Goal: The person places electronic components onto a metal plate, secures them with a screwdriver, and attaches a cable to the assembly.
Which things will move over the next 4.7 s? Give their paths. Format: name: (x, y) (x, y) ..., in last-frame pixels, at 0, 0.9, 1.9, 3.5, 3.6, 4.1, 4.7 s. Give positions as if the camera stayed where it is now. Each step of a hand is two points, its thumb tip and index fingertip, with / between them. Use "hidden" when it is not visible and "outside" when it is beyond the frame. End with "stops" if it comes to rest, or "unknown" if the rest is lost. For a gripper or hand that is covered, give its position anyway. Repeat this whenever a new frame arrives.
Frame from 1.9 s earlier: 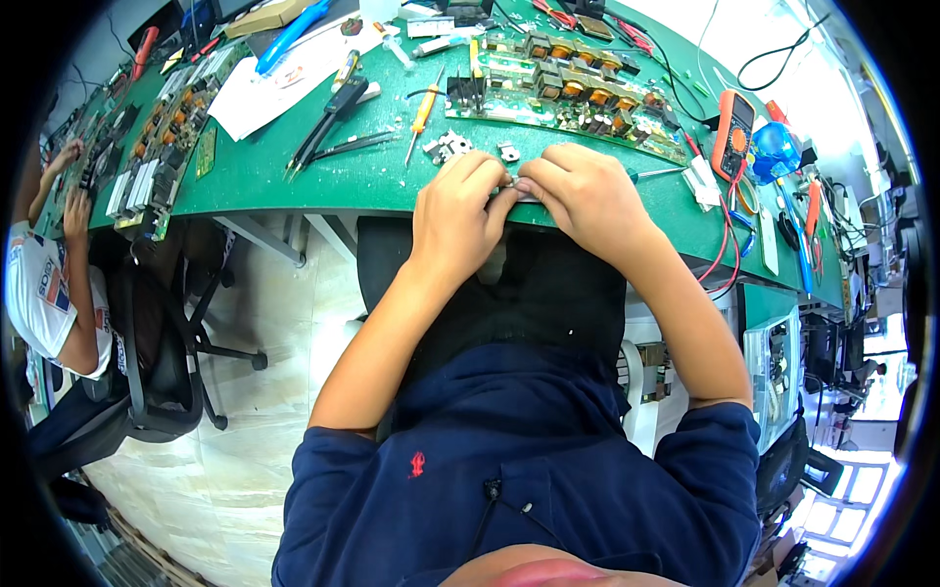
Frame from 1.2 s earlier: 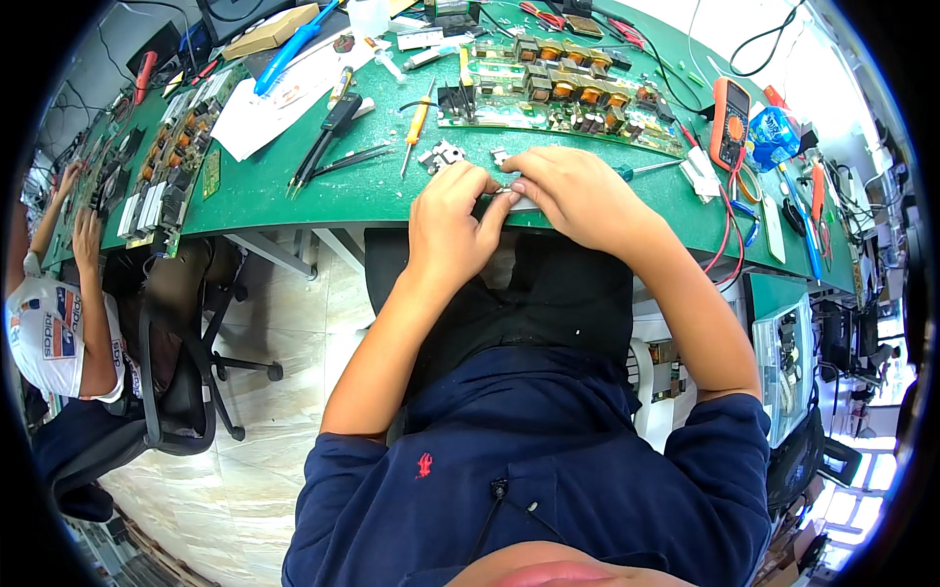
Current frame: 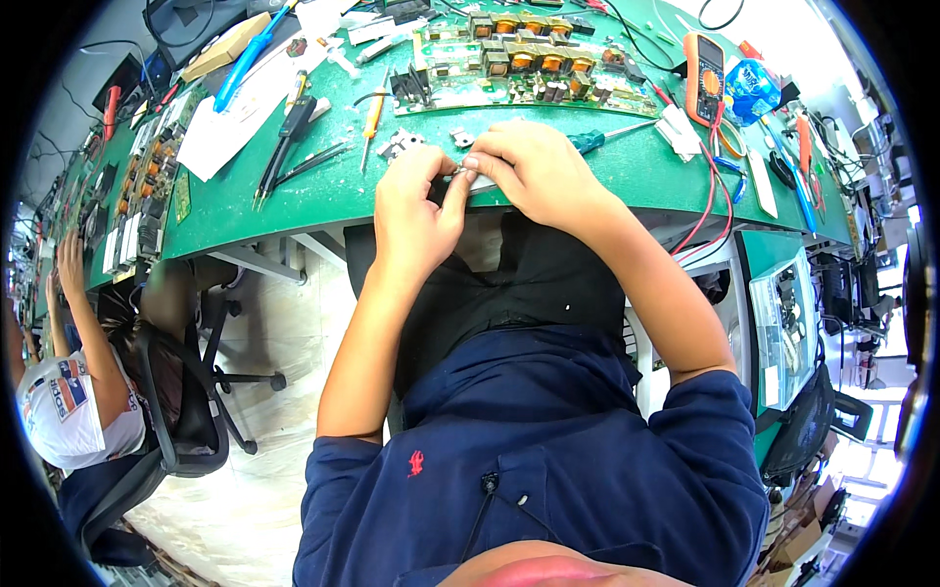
bare aluminium heatsink plate: (473, 179) (478, 183) (495, 175) stops
left hand: (467, 170)/(448, 173) (482, 191)/(452, 172) (489, 191)/(456, 169) (484, 192)/(473, 167) (484, 192)/(474, 167) (481, 192)/(474, 165) (476, 190)/(471, 162)
right hand: (471, 165)/(480, 159) (475, 162)/(479, 158) (484, 130)/(492, 133) (500, 158)/(503, 155) (500, 158)/(502, 155) (493, 150)/(496, 144) (501, 165)/(488, 151)

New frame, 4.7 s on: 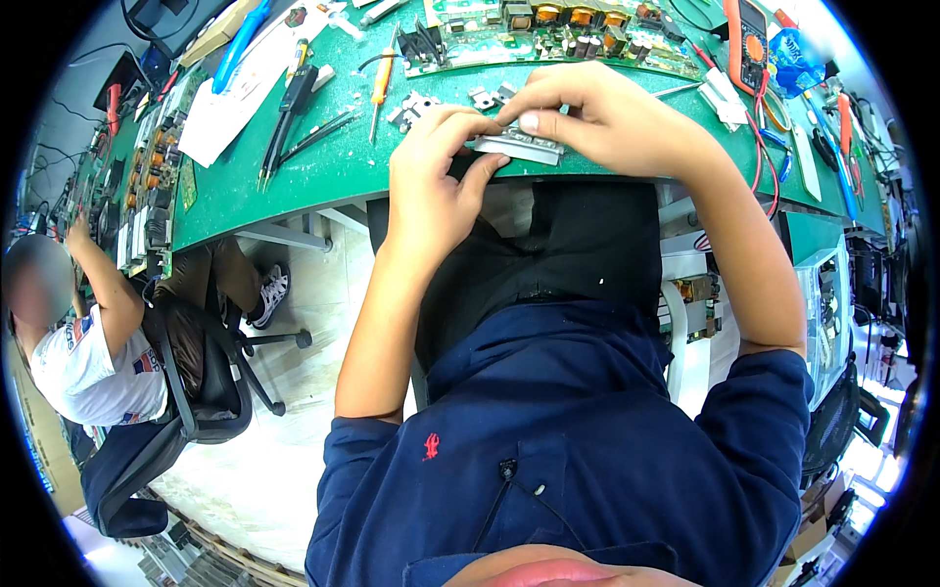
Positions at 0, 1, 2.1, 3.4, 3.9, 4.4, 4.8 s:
bare aluminium heatsink plate: (517, 145) (524, 163) (520, 148) (541, 157) stops
left hand: (501, 156)/(493, 127) (492, 155)/(498, 119) (516, 157)/(513, 143) (530, 173)/(512, 140) stops
right hand: (527, 129)/(512, 113) (535, 186)/(516, 140) (537, 147)/(544, 135) (540, 137)/(548, 128) (537, 139)/(549, 134) (536, 132)/(540, 122) (532, 132)/(541, 124)

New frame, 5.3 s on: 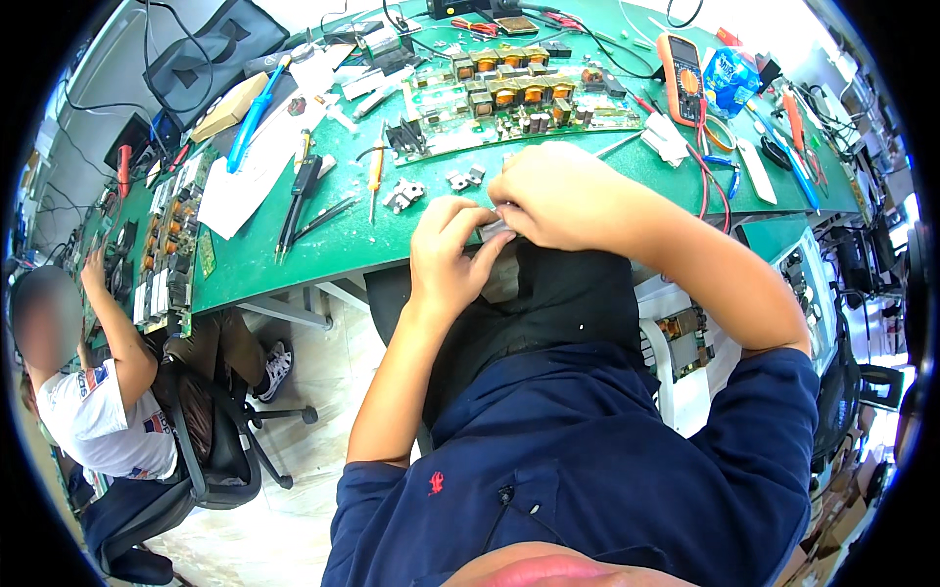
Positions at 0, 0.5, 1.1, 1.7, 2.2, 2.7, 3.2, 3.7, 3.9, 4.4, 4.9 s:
bare aluminium heatsink plate: (498, 229) (523, 229) (537, 235) (534, 231) (514, 215) (501, 215) (504, 217) (503, 215) (504, 215) (514, 220) (505, 214)
left hand: (504, 236)/(489, 216) (510, 249)/(509, 237) (521, 254)/(524, 247) (514, 252)/(521, 236) (508, 233)/(509, 222) (498, 227)/(485, 207) (499, 230)/(484, 206) (500, 225)/(483, 203) (500, 224)/(484, 204) (507, 230)/(492, 210) (503, 226)/(488, 200)
right hand: (509, 211)/(516, 202) (531, 246)/(534, 222) (542, 248)/(547, 216) (537, 245)/(536, 215) (524, 227)/(524, 212) (500, 202)/(503, 191) (502, 202)/(502, 192) (497, 191)/(502, 184) (499, 191)/(502, 187) (504, 179)/(516, 183) (504, 178)/(515, 187)

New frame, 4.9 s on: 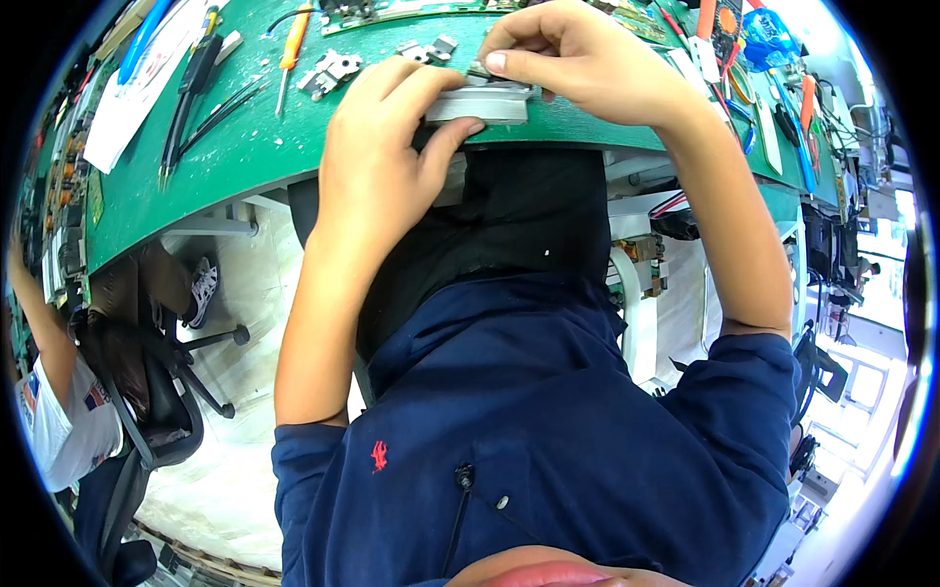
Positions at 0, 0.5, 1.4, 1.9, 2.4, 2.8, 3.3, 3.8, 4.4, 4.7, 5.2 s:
bare aluminium heatsink plate: (479, 104) (477, 105) (475, 95) (477, 102) (487, 103) (480, 104) (482, 107) (476, 119) (492, 113) (575, 87) (670, 85)
black transistor with metal tab: (482, 70) (457, 58) outside (472, 24) (478, 49) stops
black transistor with metal tab: hidden hidden (501, 2) (497, 42) stops
left hand: (473, 121)/(457, 83) (455, 118)/(446, 79) (455, 118)/(449, 89) (447, 118)/(461, 91) (453, 115)/(477, 92) (457, 109)/(464, 90) (447, 104)/(452, 86) (445, 128)/(456, 114) (457, 119)/(455, 54) (458, 114)/(437, 31) (433, 100)/(418, 53)
right hand: (487, 54)/(498, 70) (465, 67)/(469, 53) outside (486, 20)/(490, 19) (490, 27)/(487, 19) (559, 84)/(512, 61) (519, 118)/(487, 88) (511, 146)/(501, 96) (520, 141)/(536, 77) (599, 117)/(637, 63) (674, 111)/(692, 94)

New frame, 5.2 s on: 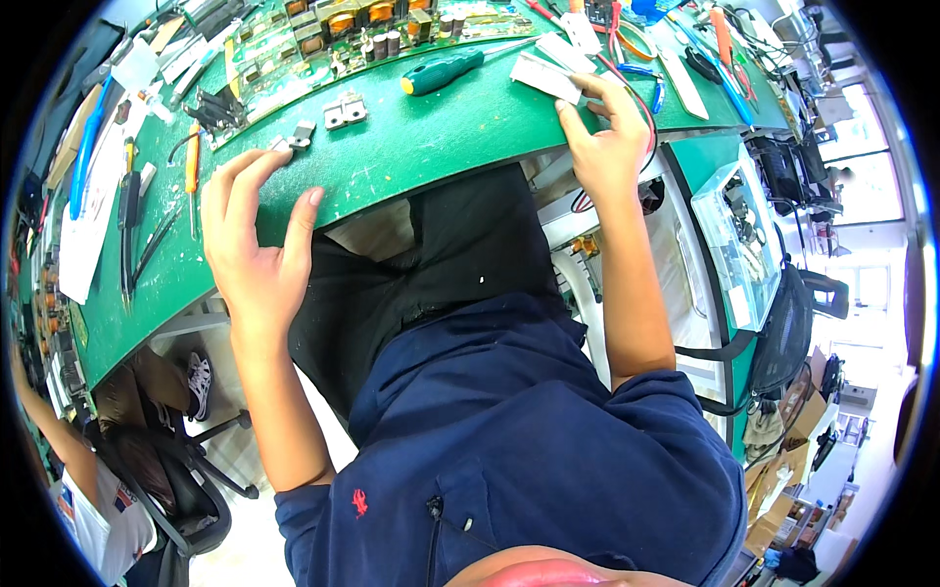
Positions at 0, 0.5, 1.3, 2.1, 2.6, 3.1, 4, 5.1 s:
bare aluminium heatsink plate: (545, 78) (543, 76) (559, 58) stops
black transistor with metal tab: (335, 114) (335, 114) (335, 114) (278, 162) (239, 204) (228, 179) hidden hidden
black transistor with metal tab: (354, 109) (354, 109) (356, 109) (303, 146) (327, 154) (351, 114) hidden hidden
left hand: (309, 188)/(281, 153) (309, 189)/(285, 156) (308, 181)/(282, 151) (288, 176)/(271, 159) (227, 217)/(234, 193) (232, 187)/(214, 169) (222, 183)/(208, 157) unknown
right hand: (561, 102)/(574, 77) (554, 102)/(568, 79) (374, 139)/(364, 107) (296, 166)/(286, 140) (316, 159)/(306, 141) (340, 133)/(341, 104) (314, 203)/(311, 163) (740, 242)/(742, 237)

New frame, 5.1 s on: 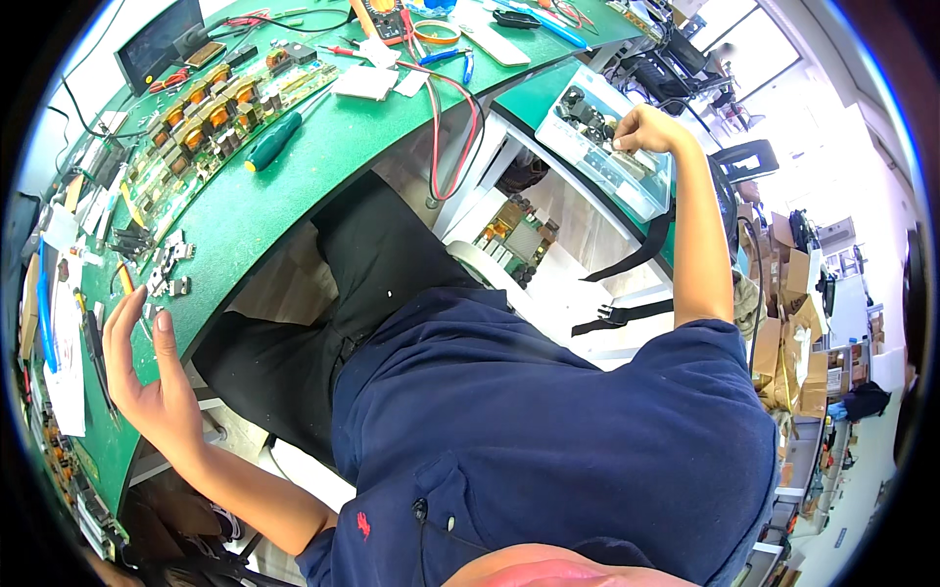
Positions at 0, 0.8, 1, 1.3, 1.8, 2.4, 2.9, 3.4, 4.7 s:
heatsink plate with row of transistors: hidden hidden (631, 87) (267, 199) (240, 228) stops
green-handled screwdriver: (279, 136) (279, 136) (279, 136) (279, 136) (279, 139) (196, 186) (190, 223) (188, 222) hidden
right hand: (617, 148)/(618, 143) (641, 145)/(641, 135) (636, 92)/(639, 82) (295, 198)/(282, 187) (291, 127)/(267, 120) (194, 32)/outside (148, 81)/(157, 45) (143, 89)/(151, 45) unknown

